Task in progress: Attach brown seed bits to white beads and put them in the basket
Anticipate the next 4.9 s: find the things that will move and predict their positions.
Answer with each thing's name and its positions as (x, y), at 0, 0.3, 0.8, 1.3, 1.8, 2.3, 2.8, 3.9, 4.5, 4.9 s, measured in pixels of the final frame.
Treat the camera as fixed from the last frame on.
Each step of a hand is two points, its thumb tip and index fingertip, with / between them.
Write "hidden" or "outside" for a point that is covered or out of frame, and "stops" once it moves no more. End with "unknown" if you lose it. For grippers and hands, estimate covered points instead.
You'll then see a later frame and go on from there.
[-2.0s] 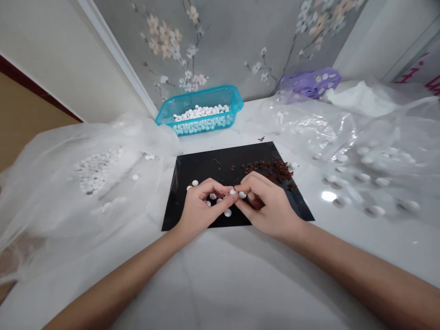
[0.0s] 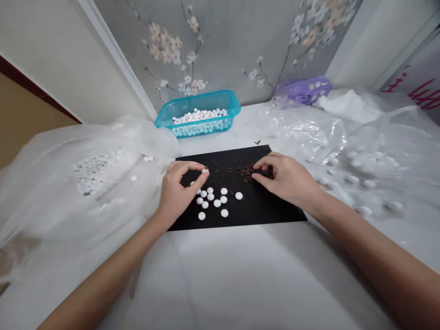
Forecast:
white bead: (206, 171) (207, 178) (218, 173) stops
white bead: (201, 215) (201, 215) (201, 215) (217, 217) (216, 214) (217, 215) (211, 214) (194, 191) (187, 180) hidden
left hand: (207, 175)/(205, 175) (207, 180)/(209, 177) (203, 205)/(187, 211) (214, 220)/(216, 220) (218, 220)/(213, 220) (217, 219)/(214, 221) (208, 217)/(205, 216) (194, 195)/(192, 193) (198, 187)/(198, 178) (214, 199)/(214, 171)
right hand: (257, 175)/(256, 172) (258, 178)/(255, 181) (262, 170)/(255, 170) (241, 186)/(241, 179) (227, 214)/(233, 223) (227, 225)/(233, 232) (228, 232)/(224, 234) (230, 207)/(226, 209) (242, 189)/(241, 189) (240, 182)/(245, 177)

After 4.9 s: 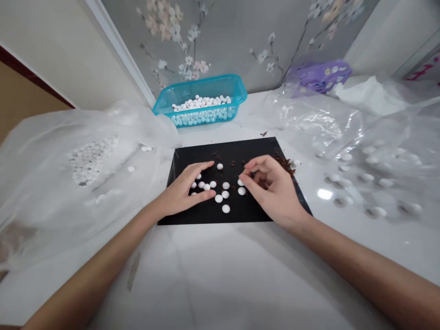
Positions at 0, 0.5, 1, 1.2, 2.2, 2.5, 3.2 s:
white bead: (220, 166) (227, 174) hidden hidden hidden hidden hidden
handful of white beads with seed bits: (212, 188) (218, 187) (221, 203) (221, 212) (222, 198) (225, 194) (181, 137)
left hand: (214, 193)/(215, 163) (236, 200)/(237, 170) (234, 206)/(224, 201) (231, 210)/(224, 209) (233, 199)/(235, 194) (236, 194)/(236, 189) (199, 133)/(200, 134)
right hand: (243, 177)/(249, 171) (250, 164)/(254, 166) (249, 167)/(253, 169) stops

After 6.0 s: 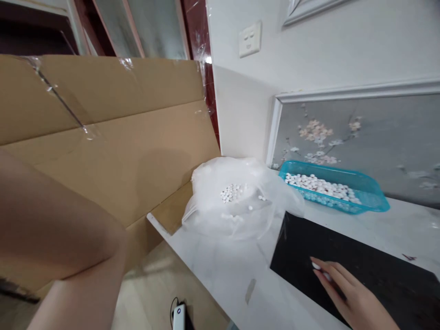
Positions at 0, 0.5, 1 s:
right hand: (320, 278)/(310, 262) (328, 177)/(327, 183) (361, 257)/(354, 251)

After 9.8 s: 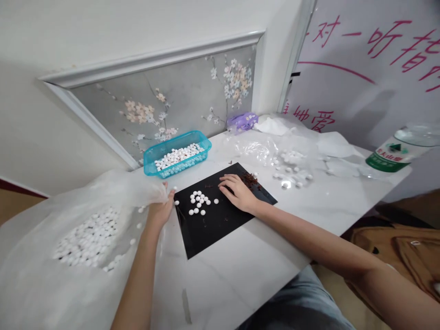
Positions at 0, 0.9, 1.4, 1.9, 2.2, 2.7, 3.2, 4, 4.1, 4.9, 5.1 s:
handful of white beads: (199, 202) (199, 202) (205, 201) (205, 198) (202, 193) stops
left hand: (171, 189)/(167, 182) (204, 200)/(199, 188) (209, 204)/(205, 190) (211, 207)/(214, 197) (217, 211)/(219, 201) stops
right hand: (221, 187)/(218, 189) (224, 189)/(217, 184) (223, 187)/(221, 189) (221, 192)/(215, 194) (220, 193)/(214, 193) (221, 195)/(213, 193) (221, 196)/(213, 194) (222, 196)/(213, 195) (222, 196)/(214, 196) (222, 198)/(216, 200) (222, 197)/(216, 200)

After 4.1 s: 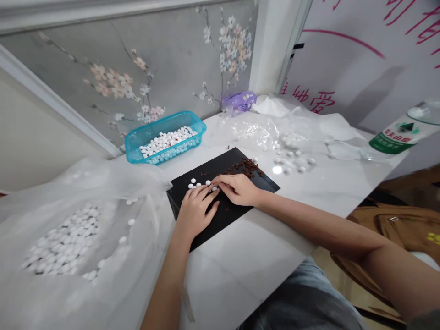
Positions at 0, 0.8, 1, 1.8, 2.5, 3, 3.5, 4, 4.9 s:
handful of white beads: (197, 184) (197, 184) (197, 184) (197, 184) (197, 184) (197, 184) (184, 179) (182, 185) (189, 204)
white bead: (214, 189) (214, 189) (214, 189) (214, 188) (214, 187) (214, 184) (217, 178) stops
left hand: (216, 202)/(219, 191) (216, 201)/(219, 191) (216, 201)/(219, 191) (215, 201)/(218, 192) (215, 200)/(219, 189) (214, 200)/(218, 185) (208, 195)/(210, 184) (198, 189)/(197, 183) (177, 184)/(180, 181)
right hand: (221, 185)/(211, 186) (221, 187)/(214, 189) (220, 187)/(213, 190) (216, 187)/(213, 192) (235, 162)/(230, 161) (224, 182)/(218, 175) (230, 173)/(225, 171) (230, 172)/(228, 175) (228, 174)/(227, 177)

